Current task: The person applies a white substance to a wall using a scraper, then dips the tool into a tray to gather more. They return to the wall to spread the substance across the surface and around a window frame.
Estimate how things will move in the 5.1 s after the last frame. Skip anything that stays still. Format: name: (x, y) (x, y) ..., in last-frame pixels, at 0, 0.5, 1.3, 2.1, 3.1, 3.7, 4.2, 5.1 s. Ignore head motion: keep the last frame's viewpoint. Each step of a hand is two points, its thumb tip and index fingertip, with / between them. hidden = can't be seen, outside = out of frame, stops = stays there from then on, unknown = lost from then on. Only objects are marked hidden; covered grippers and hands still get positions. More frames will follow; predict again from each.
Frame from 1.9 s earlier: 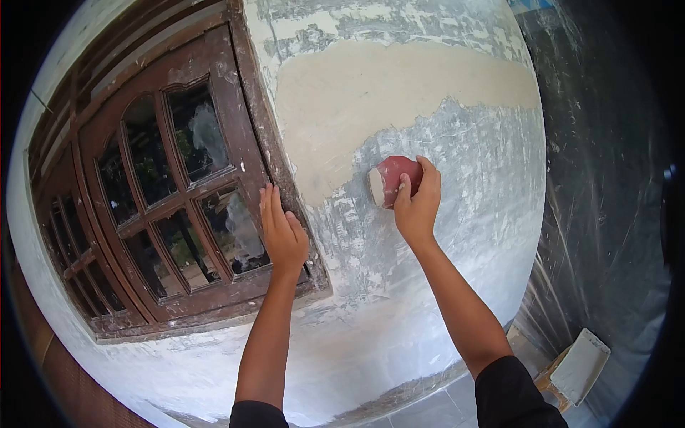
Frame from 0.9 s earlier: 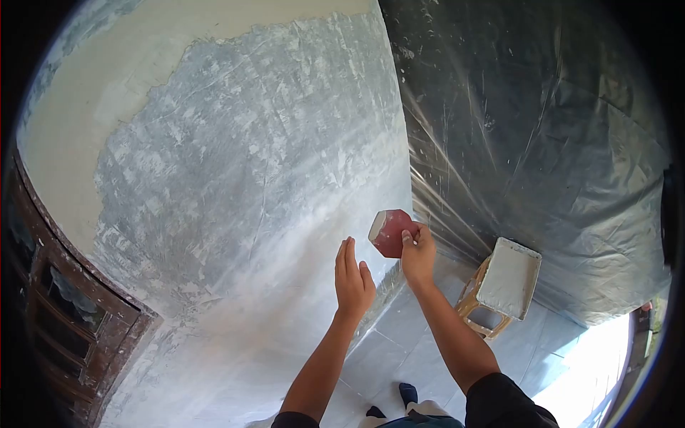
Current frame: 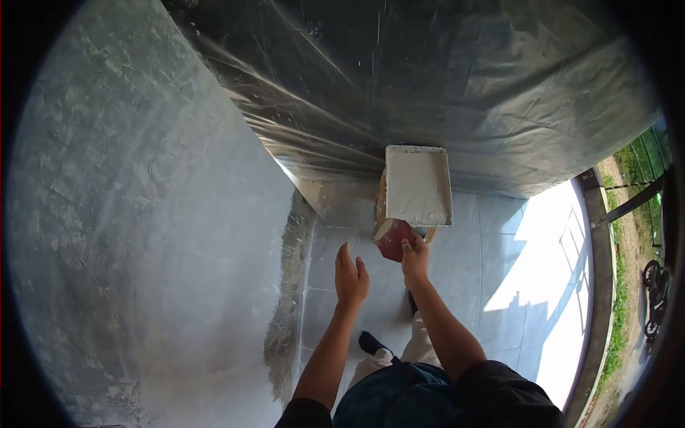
red plastic scraper: (396, 239) (434, 226) (437, 201) (439, 208) (437, 215) (432, 204) (371, 189) (156, 276)
left hand: (358, 259)/(346, 243) (402, 246)/(392, 235) (410, 236)/(406, 240) (419, 225)/(421, 232) (419, 223)/(419, 231) (393, 229)/(395, 235) (335, 223)/(339, 224) (147, 334)/(150, 313)
right hand: (403, 240)/(404, 235) (441, 231)/(441, 224) (445, 199)/(438, 190) (443, 211)/(439, 206) (437, 209)/(428, 205) (436, 197)/(431, 195) (381, 184)/(374, 182) (169, 275)/(158, 267)

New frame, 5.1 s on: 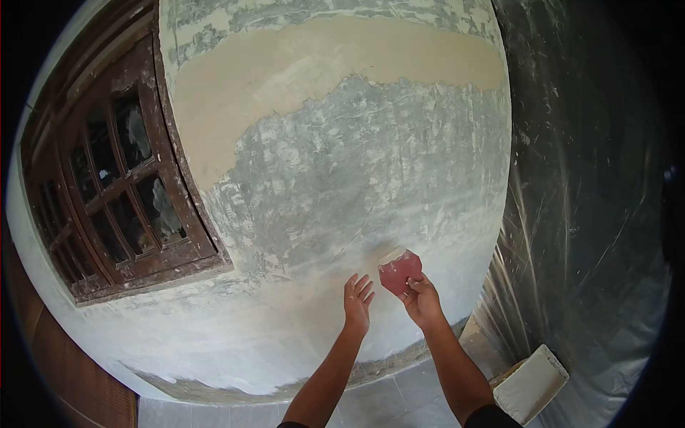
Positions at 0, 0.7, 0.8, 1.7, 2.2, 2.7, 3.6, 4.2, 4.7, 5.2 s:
red plastic scraper: (399, 271) (302, 180) (283, 176) (260, 180) (247, 141) (265, 101) (227, 138) (255, 117) (288, 96) (298, 109)
left hand: (348, 280)/(356, 274) (250, 207)/(243, 192) (239, 201)/(224, 180) (226, 193)/(211, 179) (252, 209)/(247, 191) (259, 221)/(258, 197) stops
right hand: (408, 280)/(405, 269) (314, 188)/(308, 173) (298, 186)/(289, 168) (262, 204)/(256, 182) (259, 141)/(249, 109) (267, 100)/(270, 71) (231, 133)/(228, 110) (260, 111)/(264, 89) (291, 94)/(301, 77) (304, 102)/(322, 92)

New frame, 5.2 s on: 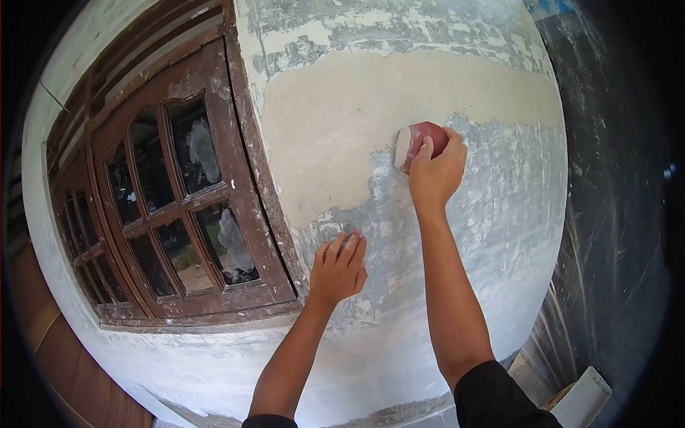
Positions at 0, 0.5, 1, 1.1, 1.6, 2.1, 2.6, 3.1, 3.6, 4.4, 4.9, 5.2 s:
red plastic scraper: (418, 146) (346, 155) (375, 138) (423, 144) (382, 157) (362, 176) (379, 163) (334, 194) (378, 150) (402, 145) (354, 170) (360, 166)
right hand: (426, 138)/(443, 129) (351, 150)/(361, 128) (378, 130)/(392, 116) (421, 138)/(437, 131) (388, 151)/(399, 134) (367, 172)/(368, 152) (384, 158)/(392, 140) (337, 192)/(340, 171) (383, 144)/(392, 127) (400, 140)/(407, 123) (358, 166)/(360, 146) (365, 162)/(370, 141)

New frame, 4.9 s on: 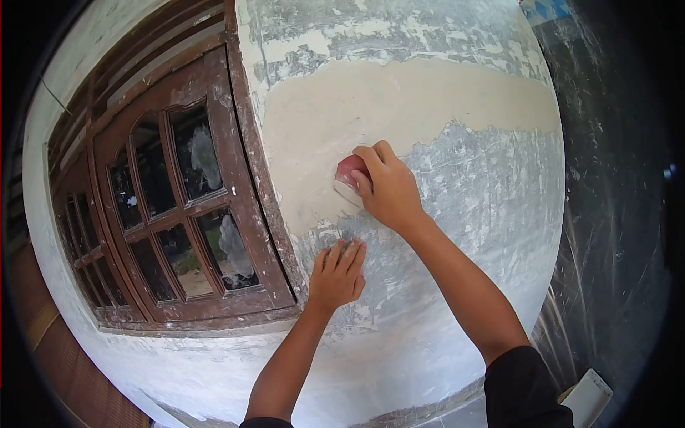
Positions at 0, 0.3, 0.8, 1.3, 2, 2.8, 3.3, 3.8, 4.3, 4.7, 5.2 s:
red plastic scraper: (352, 178) (359, 174) (367, 182) (403, 144) (417, 140) (411, 157) (361, 169) (372, 162) (420, 163) (424, 163) (396, 164)
right hand: (357, 174)/(358, 155) (363, 170)/(368, 149) (371, 179)/(374, 161) (409, 139)/(418, 122) (419, 136)/(432, 126) (423, 150)/(440, 138) (377, 160)/(386, 140) (382, 155)/(396, 141) (421, 157)/(437, 149) (424, 157)/(441, 151) (412, 159)/(429, 150)

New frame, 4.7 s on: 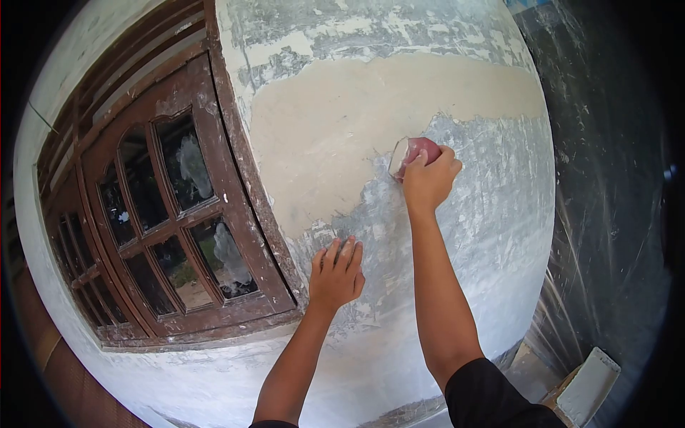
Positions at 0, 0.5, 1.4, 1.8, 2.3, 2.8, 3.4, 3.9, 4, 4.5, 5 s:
red plastic scraper: (413, 156) (386, 160) (399, 140) (406, 141) (356, 186) (349, 187) (389, 145) (345, 176) (352, 174) (365, 155) (414, 145)
right hand: (413, 150)/(429, 144) (401, 153)/(417, 144) (390, 141)/(398, 125) (401, 140)/(409, 123) (365, 178)/(372, 159) (358, 176)/(362, 159) (387, 143)/(394, 128) (359, 165)/(363, 145) (364, 163)/(368, 145) (368, 149)/(378, 134) (402, 143)/(412, 129)

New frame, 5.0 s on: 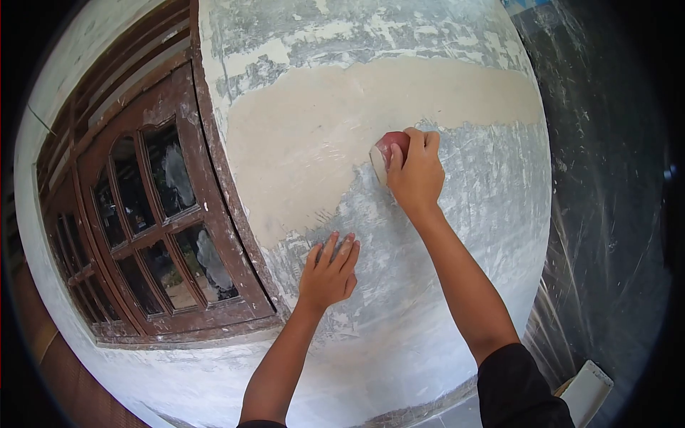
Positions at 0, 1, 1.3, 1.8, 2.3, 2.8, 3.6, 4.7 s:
red plastic scraper: (391, 155) (346, 165) (393, 152) (362, 171) (339, 186) (410, 196) (541, 298) (555, 417)
right hand: (378, 153)/(389, 138) (353, 156)/(365, 139) (387, 146)/(401, 133) (357, 168)/(367, 152) (352, 174)/(363, 158) (422, 188)/(430, 171) (551, 296)/(555, 287) (560, 420)/(567, 414)

